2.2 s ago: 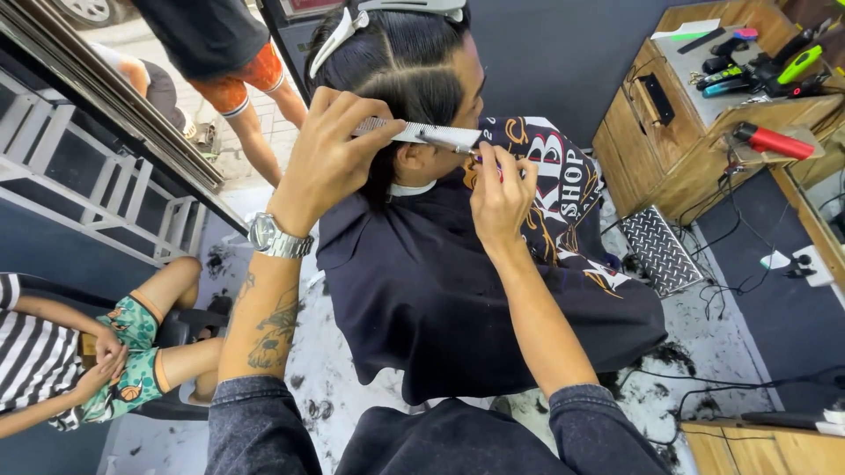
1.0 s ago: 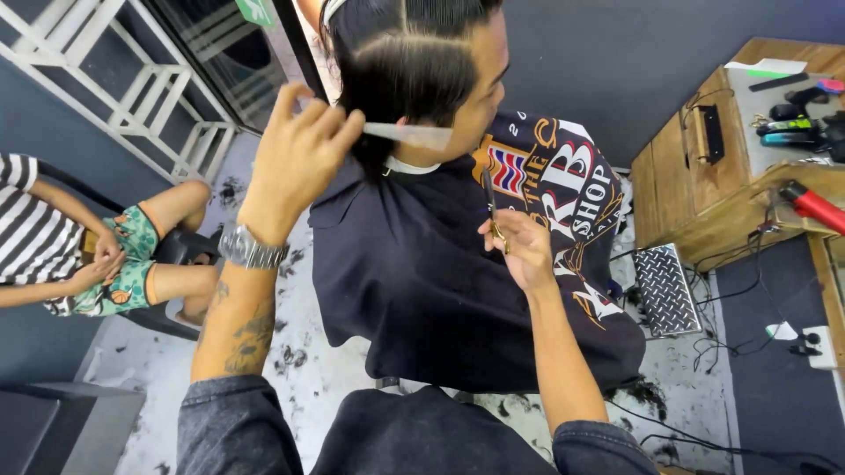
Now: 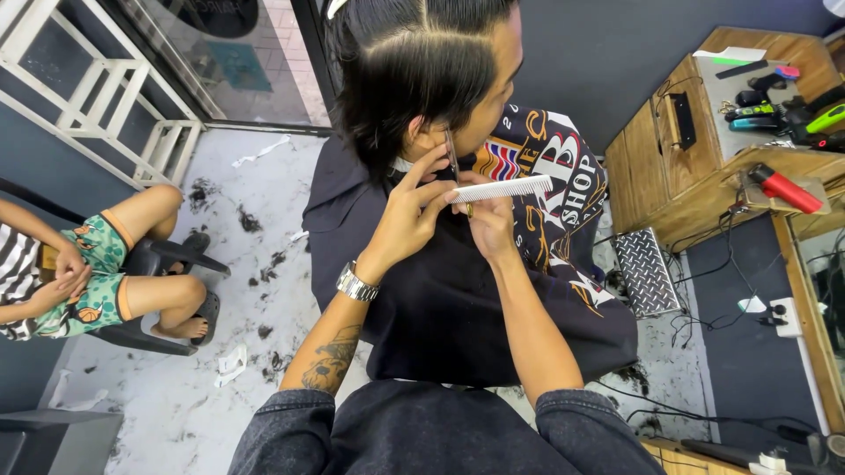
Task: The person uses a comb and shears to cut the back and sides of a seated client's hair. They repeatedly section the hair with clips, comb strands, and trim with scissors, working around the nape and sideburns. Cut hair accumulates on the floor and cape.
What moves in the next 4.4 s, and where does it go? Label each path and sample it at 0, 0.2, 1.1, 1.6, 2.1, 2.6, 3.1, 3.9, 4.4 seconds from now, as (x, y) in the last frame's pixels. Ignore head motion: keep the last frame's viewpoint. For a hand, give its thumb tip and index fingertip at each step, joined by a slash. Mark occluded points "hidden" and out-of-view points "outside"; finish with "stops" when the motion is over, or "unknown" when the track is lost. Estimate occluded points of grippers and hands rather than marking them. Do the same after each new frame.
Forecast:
white comb: (491, 190) (490, 187) (490, 187) (491, 190) (493, 187) (498, 177) (497, 173) stops
gold-handled hair shears: (456, 169) (455, 168) (459, 165) (467, 170) (471, 166) (478, 159) (482, 154) (487, 153) (487, 149)
left hand: (456, 192)/(462, 185) (455, 189)/(464, 181) (451, 190)/(460, 184) (455, 194)/(463, 189) (456, 188)/(464, 184) (457, 183)/(465, 177) (455, 177)/(464, 173) stops
right hand: (458, 207)/(461, 175) (456, 203)/(460, 174) (464, 204)/(470, 175) (476, 206)/(480, 176) (483, 206)/(485, 172) (493, 195)/(491, 161) (498, 188)/(491, 155) (513, 185)/(501, 150) (516, 179)/(502, 146)

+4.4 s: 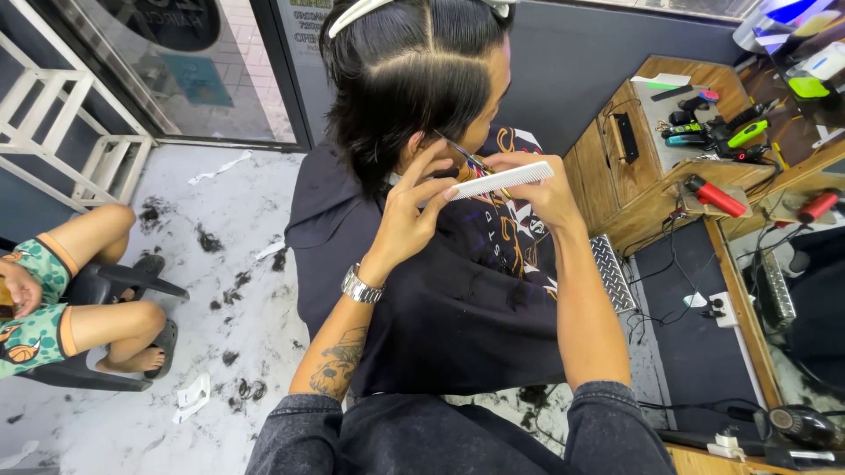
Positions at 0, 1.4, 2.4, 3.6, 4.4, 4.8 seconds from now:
white comb: (492, 182) (383, 82) (421, 116) (490, 206) (490, 200) (492, 194)
gold-handled hair shears: (477, 164) (539, 193) (511, 186) (448, 182) (456, 177) (461, 174)
left hand: (453, 188)/(461, 183) (344, 51)/(363, 66) (400, 99)/(402, 110) (458, 207)/(464, 200) (457, 201)/(463, 195) (460, 196)/(467, 191)
right hand: (505, 192)/(491, 161) (537, 219)/(538, 187) (518, 218)/(515, 190) (455, 219)/(457, 191) (465, 213)/(467, 182) (472, 206)/(472, 177)

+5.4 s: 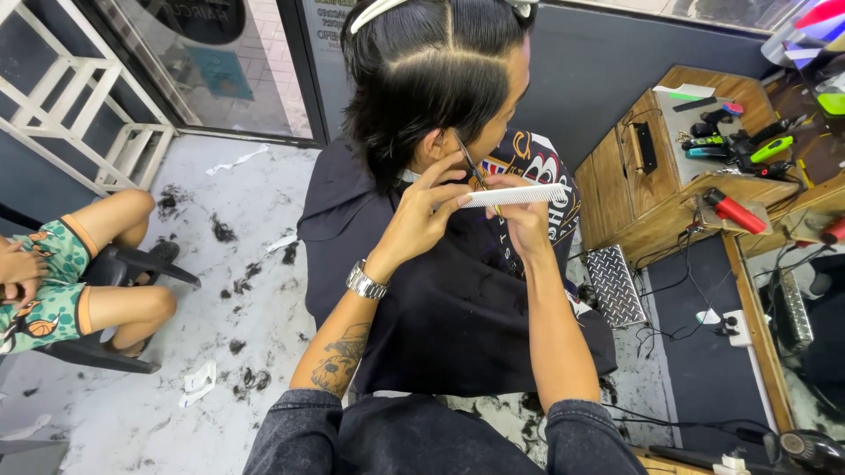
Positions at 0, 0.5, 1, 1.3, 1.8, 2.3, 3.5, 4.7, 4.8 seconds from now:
white comb: (499, 197) (503, 195) (506, 193) (506, 193) (387, 69) (383, 147) (468, 208) (474, 141) (476, 140)
gold-handled hair shears: (477, 174) (483, 173) (487, 171) (486, 169) (550, 211) (582, 192) (572, 155) (593, 140) (583, 132)
left hand: (469, 197)/(476, 191) (469, 196)/(476, 190) (470, 193)/(478, 186) (470, 194)/(478, 188) (340, 47)/(368, 51) (340, 136)/(356, 146) (440, 220)/(449, 203) (441, 147)/(454, 138) (439, 146)/(452, 140)
right hand: (487, 208)/(488, 178) (494, 205)/(492, 175) (498, 198)/(493, 167) (497, 196)/(492, 167) (551, 226)/(551, 200) (565, 201)/(581, 167) (603, 161)/(582, 137) (609, 133)/(622, 115) (588, 129)/(603, 112)

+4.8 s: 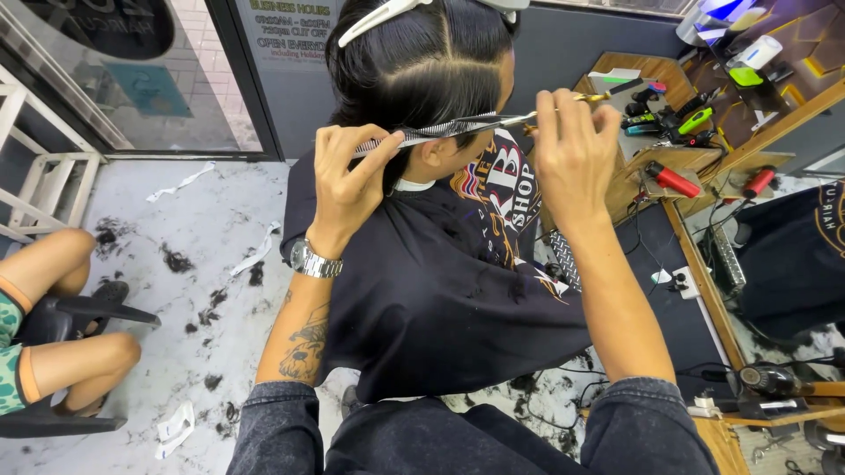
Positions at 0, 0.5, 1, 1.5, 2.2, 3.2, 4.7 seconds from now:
white comb: (425, 133) (418, 128) (370, 128) (407, 159) (386, 138) (394, 137) (415, 125)
gold-handled hair shears: (526, 116) (495, 117) (560, 146) (495, 160) (475, 130) (494, 106) (501, 100)
left hand: (388, 143)/(402, 135) (381, 139)/(395, 129) (322, 131)/(332, 146) (384, 179)/(390, 155) (353, 154)/(366, 134) (365, 152)/(374, 129) (376, 133)/(393, 119)
right hand: (530, 113)/(542, 94) (517, 108)/(510, 97) (565, 159)/(576, 139) (524, 149)/(519, 140) (519, 109)/(498, 106) (513, 119)/(522, 85) (535, 91)/(523, 86)

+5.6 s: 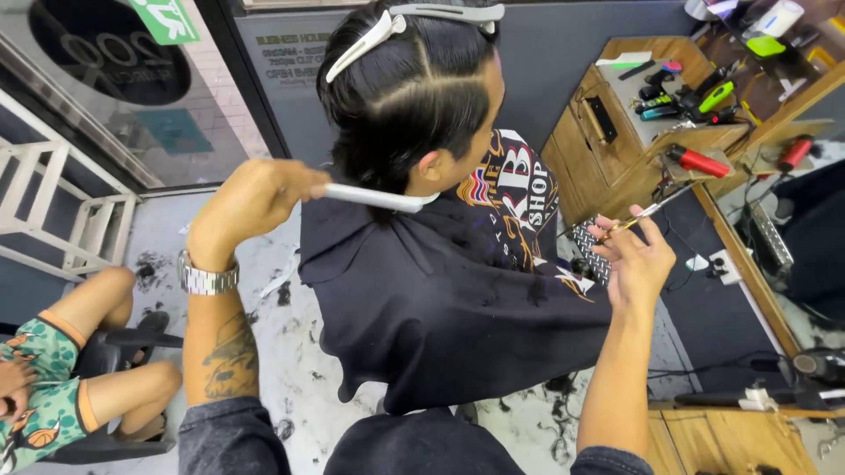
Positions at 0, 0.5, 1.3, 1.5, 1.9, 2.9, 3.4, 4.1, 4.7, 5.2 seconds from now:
white comb: (357, 194) (409, 248) (476, 100) (446, 125) (464, 141) (451, 114) (479, 138) (527, 193) (484, 141) (493, 166)
gold-handled hair shears: (642, 215) (593, 271) (582, 59) (522, 83) (572, 87) (538, 36) (545, 29) (573, 79) (563, 49) (558, 78)
left hand: (308, 184)/(332, 185) (373, 244)/(392, 242) (384, 202)/(393, 196) (346, 152)/(354, 144) (397, 131)/(339, 49) (431, 125)/(352, 20) (430, 226)/(453, 196) (409, 168)/(470, 162) (421, 179)/(479, 174) (382, 189)/(455, 156)
right hand: (614, 229)/(633, 207) (600, 280)/(604, 274) (539, 87)/(517, 84) (484, 108)/(469, 110) (514, 121)/(495, 121) (495, 79)/(462, 91) (530, 97)/(482, 106) (572, 144)/(541, 159) (543, 102)/(498, 116) (544, 132)/(503, 139)

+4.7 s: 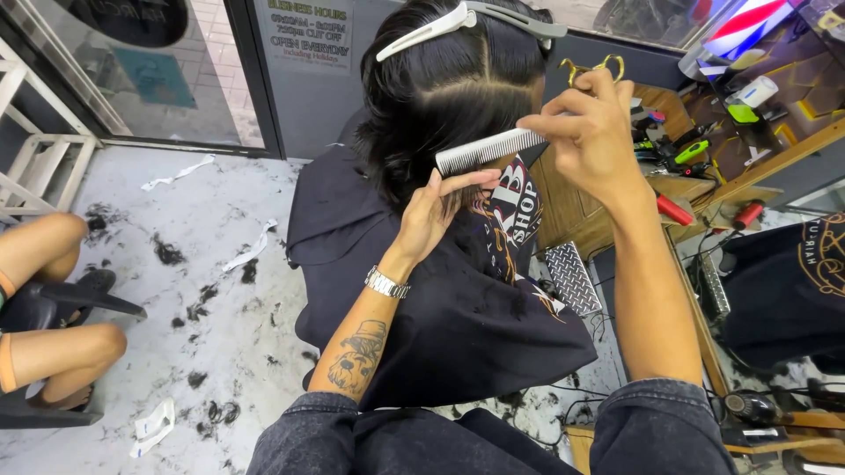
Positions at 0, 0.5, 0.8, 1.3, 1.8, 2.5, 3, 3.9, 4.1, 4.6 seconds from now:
white comb: (499, 145) (503, 171) (521, 205) (495, 164) (442, 225) (445, 225) (448, 220) (439, 220) (427, 222) (428, 245)
gold-handled hair shears: (591, 71) (580, 98) (573, 145) (624, 163) (669, 180) (639, 165) (552, 156) (523, 163) (524, 156) (466, 240)
left hand: (437, 170)/(492, 176) (399, 174)/(474, 154) (410, 151)/(486, 153) (410, 168)/(470, 161) (452, 171)/(496, 152) (458, 167)/(501, 152) (461, 163)/(505, 148) (449, 162)/(492, 151) (438, 166)/(480, 162) (405, 204)/(463, 218)
right hand: (562, 118)/(518, 123) (557, 147)/(517, 147) (551, 203)/(539, 198) (529, 196)/(530, 186) (667, 186)/(680, 172) (628, 156)/(643, 143) (584, 149)/(558, 129) (550, 158)/(528, 138) (562, 163)/(542, 137) (458, 266)/(450, 252)

